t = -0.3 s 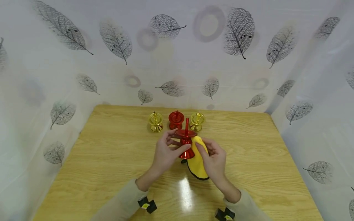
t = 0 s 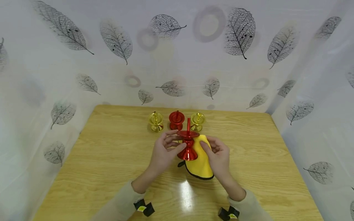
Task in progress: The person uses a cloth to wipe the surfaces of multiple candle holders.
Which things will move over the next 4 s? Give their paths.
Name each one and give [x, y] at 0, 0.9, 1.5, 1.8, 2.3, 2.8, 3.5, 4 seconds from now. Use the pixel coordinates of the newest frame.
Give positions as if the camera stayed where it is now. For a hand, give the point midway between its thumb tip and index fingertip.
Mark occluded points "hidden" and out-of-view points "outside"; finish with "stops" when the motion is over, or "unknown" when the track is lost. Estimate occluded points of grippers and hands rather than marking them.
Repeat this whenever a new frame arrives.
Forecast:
right hand: [201, 141] [194, 146] [198, 142] [197, 143] [197, 144] [196, 144] [199, 144] [194, 146]

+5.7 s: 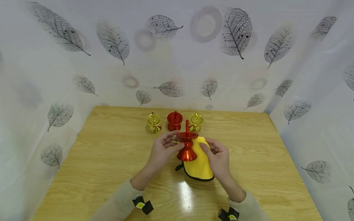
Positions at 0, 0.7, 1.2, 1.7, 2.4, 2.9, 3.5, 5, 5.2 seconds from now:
red candle holder: [188, 144] [183, 143] [185, 142] [185, 145] [188, 146] [186, 144] [186, 146] [181, 145] [174, 143]
yellow cloth with black trim: [200, 160] [196, 160] [199, 159] [198, 161] [199, 163] [197, 162] [197, 163] [204, 158] [206, 155]
left hand: [182, 139] [184, 139] [181, 138] [183, 140] [185, 141] [183, 139] [184, 140] [178, 140] [171, 140]
right hand: [200, 143] [193, 147] [199, 143] [195, 144] [196, 143] [194, 147] [194, 146] [203, 144] [207, 142]

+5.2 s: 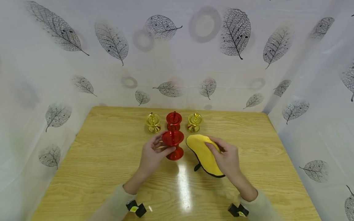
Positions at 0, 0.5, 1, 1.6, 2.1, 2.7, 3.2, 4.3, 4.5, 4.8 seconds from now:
red candle holder: [174, 144] [154, 140] [135, 130] [130, 126] stops
yellow cloth with black trim: [206, 155] [214, 155] [218, 155] stops
left hand: [170, 140] [150, 137] [131, 128] [125, 124] [127, 122] [131, 132] [146, 127] [152, 121] [153, 122] [153, 124]
right hand: [206, 142] [214, 141] [218, 141] [220, 141] stops

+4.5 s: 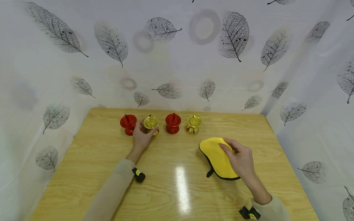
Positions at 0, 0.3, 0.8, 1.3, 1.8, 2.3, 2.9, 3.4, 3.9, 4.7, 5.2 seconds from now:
gold candle holder: [151, 125] [153, 128] [157, 134] [166, 141] [177, 148] [180, 152] [180, 154] [179, 154] [179, 155] stops
yellow cloth with black trim: [219, 158] [218, 158] [218, 158] [212, 158] [204, 160] [204, 164] [205, 167] [206, 162] [204, 159] [208, 160] [193, 152]
left hand: [152, 123] [153, 126] [158, 134] [170, 142] [181, 150] [185, 153] [186, 156] [183, 154] [185, 156] [185, 157] [188, 158]
right hand: [222, 144] [221, 144] [220, 143] [215, 142] [203, 143] [197, 145] [192, 150] [200, 148] [193, 152] [198, 154] [190, 158]

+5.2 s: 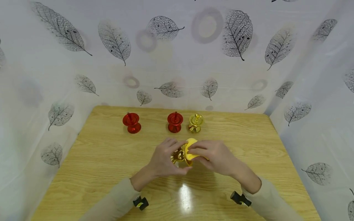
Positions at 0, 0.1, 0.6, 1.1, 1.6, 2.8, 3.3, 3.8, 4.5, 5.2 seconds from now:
gold candle holder: [183, 155] [182, 155] [182, 155] [179, 150] [179, 148] [177, 149] [179, 150] [178, 151] [181, 156] [180, 158]
yellow cloth with black trim: [195, 151] [194, 151] [208, 159] [208, 158] [199, 153] [197, 157] [196, 156] [198, 164] [205, 162] [193, 151]
left hand: [189, 157] [189, 157] [187, 156] [185, 151] [186, 148] [183, 149] [184, 151] [184, 151] [186, 157] [186, 160]
right hand: [192, 157] [192, 157] [200, 153] [209, 143] [196, 151] [191, 158] [190, 157] [190, 158] [199, 148] [191, 162]

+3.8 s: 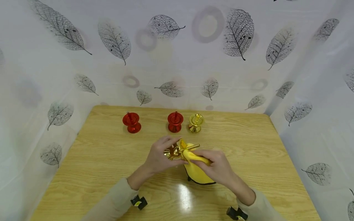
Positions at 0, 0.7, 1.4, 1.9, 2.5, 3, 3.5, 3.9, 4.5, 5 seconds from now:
gold candle holder: [179, 151] [181, 156] [180, 158] [182, 159] [182, 157] [183, 158] [181, 155] [180, 148] [184, 143] [190, 143]
yellow cloth with black trim: [199, 165] [206, 163] [194, 152] [197, 156] [196, 154] [206, 162] [211, 160] [204, 162] [196, 165] [200, 162]
left hand: [184, 151] [186, 158] [187, 160] [188, 161] [188, 160] [189, 160] [185, 155] [186, 147] [187, 141] [191, 149]
right hand: [191, 159] [200, 148] [192, 162] [191, 159] [192, 162] [198, 158] [212, 147] [206, 145] [203, 145] [208, 141]

